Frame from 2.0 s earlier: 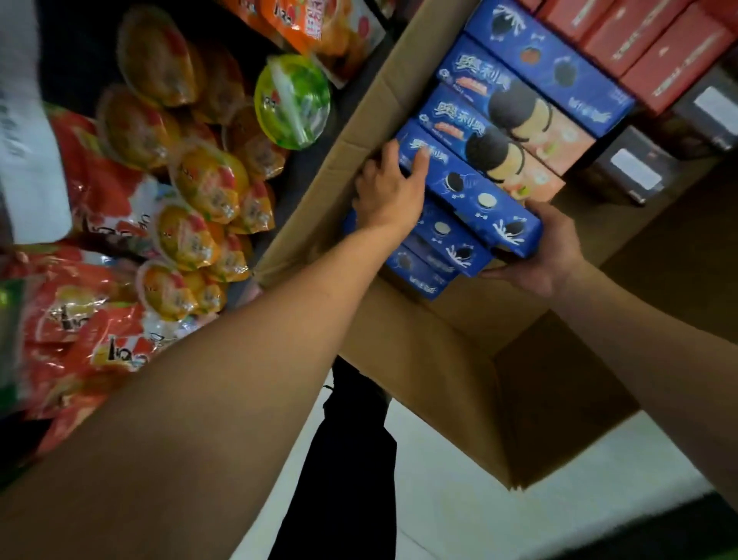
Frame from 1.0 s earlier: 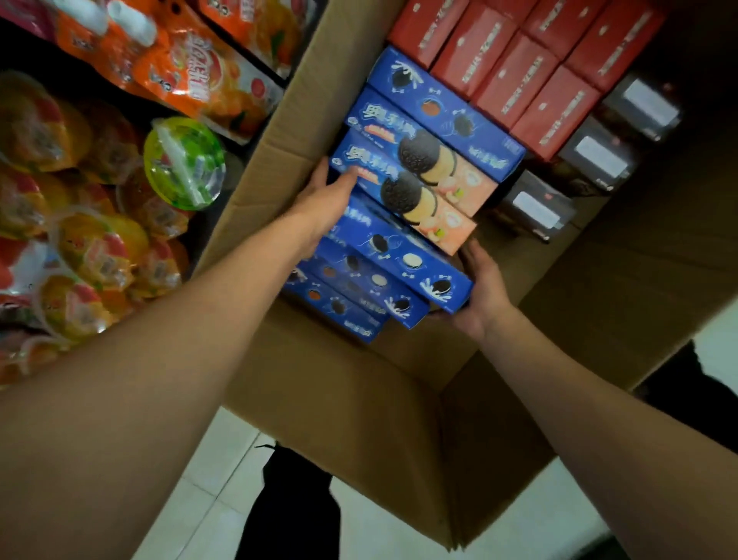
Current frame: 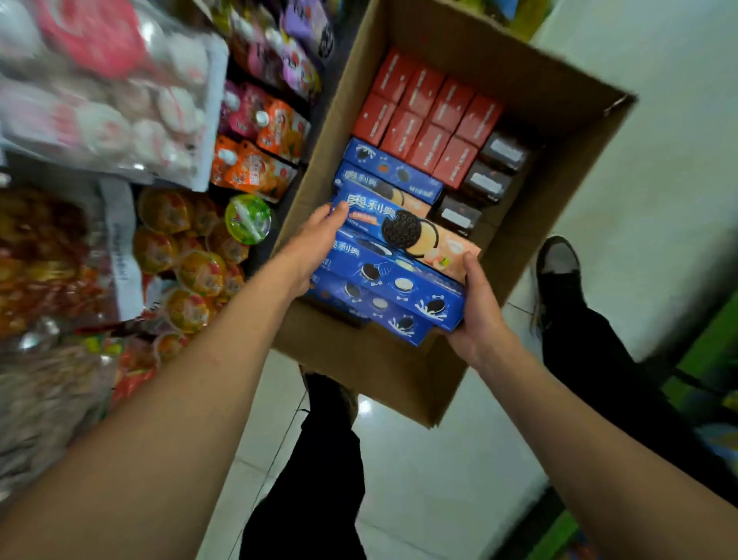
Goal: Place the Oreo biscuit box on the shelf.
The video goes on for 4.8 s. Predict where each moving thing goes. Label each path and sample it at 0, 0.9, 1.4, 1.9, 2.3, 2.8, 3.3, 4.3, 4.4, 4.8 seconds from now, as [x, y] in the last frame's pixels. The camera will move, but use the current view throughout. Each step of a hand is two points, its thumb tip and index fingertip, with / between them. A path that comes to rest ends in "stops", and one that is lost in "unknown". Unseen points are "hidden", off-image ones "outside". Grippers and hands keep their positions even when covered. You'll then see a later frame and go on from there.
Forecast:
blue Oreo box: [371, 304] hidden hidden hidden hidden hidden hidden hidden hidden [523, 445]

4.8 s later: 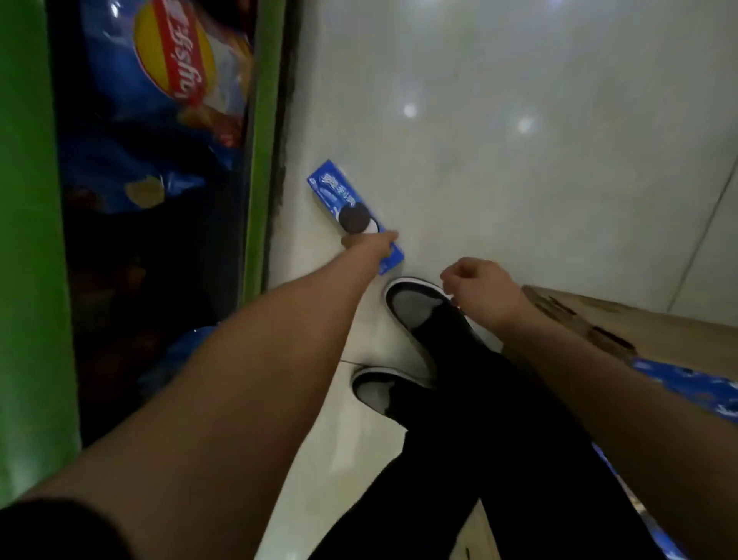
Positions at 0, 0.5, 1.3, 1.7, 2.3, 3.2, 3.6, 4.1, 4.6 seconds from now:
blue Oreo box: [354, 216] [351, 357] hidden hidden hidden hidden hidden hidden hidden
left hand: [398, 230]/[358, 244] [359, 425]/[298, 387] unknown
right hand: [444, 280]/[438, 287] [468, 405]/[453, 344] unknown

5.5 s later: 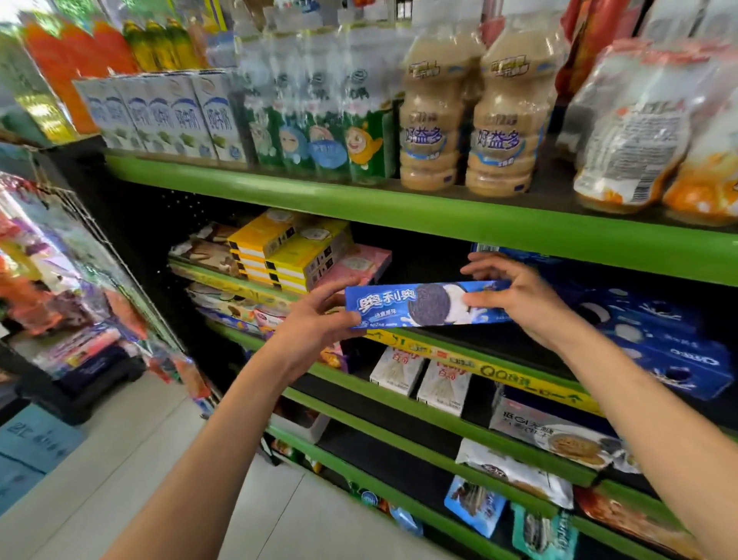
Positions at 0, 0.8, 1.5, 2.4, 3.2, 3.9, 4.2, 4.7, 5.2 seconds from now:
blue Oreo box: [640, 344] [640, 344] [640, 344] [640, 344] [640, 344] [640, 344] [640, 344] [640, 344] [590, 326]
blue Oreo box: [427, 305] [408, 300] [405, 299] [397, 310] [400, 309] [396, 283] [401, 274] [389, 268] [387, 278]
left hand: [360, 318]/[361, 285] [352, 315]/[346, 291] [346, 316]/[335, 289] [341, 347]/[337, 303] [326, 306]/[344, 328] [388, 316]/[365, 291] [394, 296]/[377, 278] [382, 298]/[376, 278] [523, 316]/[509, 294]
right hand: [463, 302]/[463, 274] [449, 284]/[452, 265] [467, 295]/[461, 258] [465, 330]/[450, 284] [461, 271]/[460, 281] [449, 302]/[452, 265] [452, 299]/[448, 276] [451, 298]/[444, 286] [635, 336]/[629, 320]

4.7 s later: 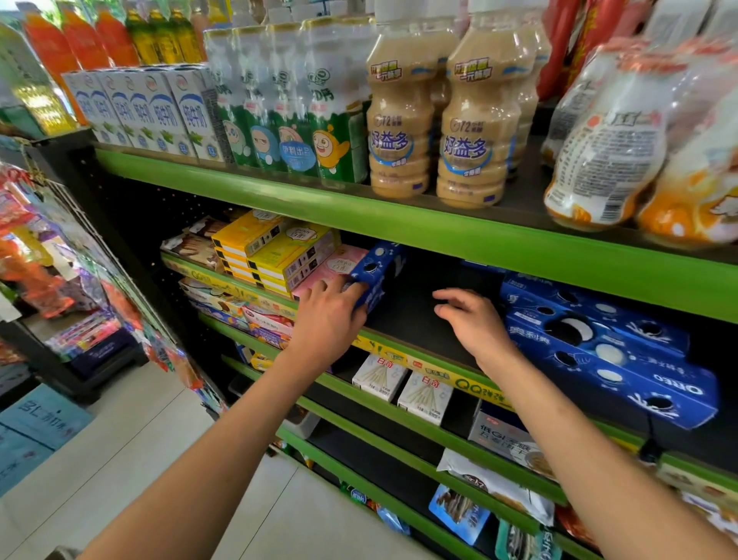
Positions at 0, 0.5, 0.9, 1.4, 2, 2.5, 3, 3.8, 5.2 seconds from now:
blue Oreo box: [605, 364] [577, 346] [610, 358] [636, 371] [680, 392] [678, 389] [678, 390] [654, 393] [607, 372]
left hand: [363, 304]/[359, 283] [505, 331]/[494, 306] [551, 338]/[541, 313] [564, 365]/[540, 321] [597, 405]/[624, 329] [601, 400]/[612, 338] [601, 401]/[621, 336] [588, 400]/[575, 315] [542, 397]/[539, 341]
right hand: [434, 307]/[428, 293] [618, 361]/[614, 344] [689, 436]/[727, 372] [721, 430]/outside [734, 462]/outside [735, 454]/outside [733, 446]/outside [732, 452]/outside [688, 411]/[717, 338]

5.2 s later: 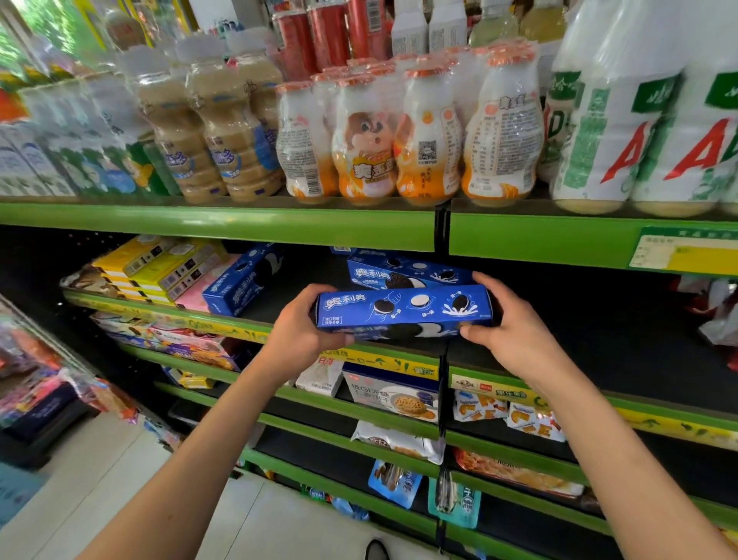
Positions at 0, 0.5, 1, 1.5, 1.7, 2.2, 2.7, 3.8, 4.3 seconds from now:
blue and peach Oreo box: [363, 252] [363, 252] [363, 252] [363, 252] [363, 252] [363, 252] [363, 252] [374, 256] [375, 288]
blue Oreo box: [404, 312] [222, 281] [223, 260] [220, 266] stops
blue Oreo box: [409, 275] [409, 275] [409, 275] [406, 279] [404, 286] [366, 295] [307, 302] [252, 311] [263, 323]
left hand: [352, 340]/[339, 296] [210, 311]/[177, 301] [234, 275]/[200, 271] [232, 289]/[192, 278] [249, 304]/[228, 286] [314, 325]/[306, 280] [261, 332]/[247, 294] [212, 340]/[196, 302] [215, 355]/[204, 314]
right hand: [457, 328]/[470, 269] [373, 332]/[375, 318] [378, 333]/[376, 320] [435, 295]/[443, 256] [438, 313]/[441, 271] [411, 313]/[405, 269] [367, 311]/[366, 258] [399, 276]/[399, 258] [419, 321]/[403, 277]

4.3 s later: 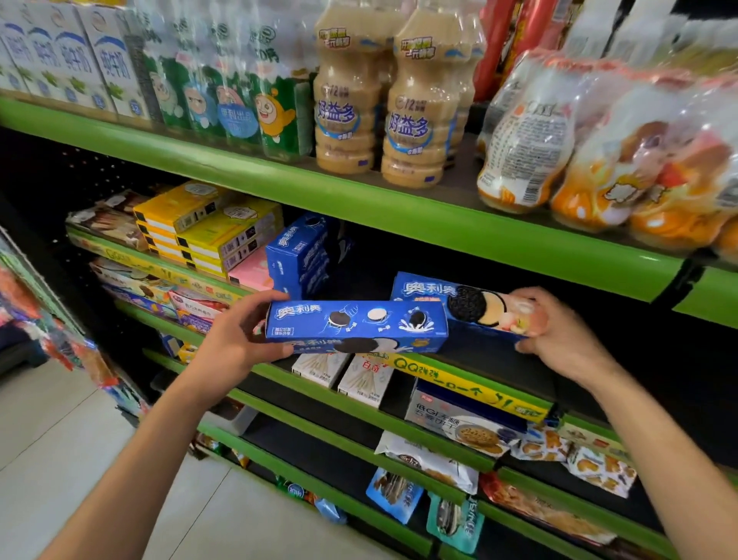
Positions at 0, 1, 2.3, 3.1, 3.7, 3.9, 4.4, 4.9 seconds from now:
blue and peach Oreo box: [468, 306] [476, 305] [399, 302] stops
blue Oreo box: [300, 242] [300, 242] [300, 242] [300, 242] [317, 257] [311, 258] [306, 254] [353, 251]
blue Oreo box: [306, 275] [306, 275] [306, 275] [306, 275] [321, 280] [322, 281] [328, 270] [358, 274]
blue Oreo box: [357, 326] [361, 328] [317, 280] [297, 225] [304, 227] [303, 227] [301, 225] [327, 226]
left hand: [291, 352]/[288, 302] [296, 333]/[291, 305] [255, 310]/[235, 268] [304, 248]/[264, 204] [315, 249]/[285, 215] [319, 254]/[284, 219] [314, 246]/[263, 218] [311, 227]/[285, 215]
right hand: [514, 352]/[507, 301] [517, 351]/[515, 296] [398, 281]/[398, 255] [366, 206]/[367, 210] [351, 213]/[349, 213] [346, 208]/[341, 209] [347, 206]/[342, 210] [416, 234]/[411, 238]

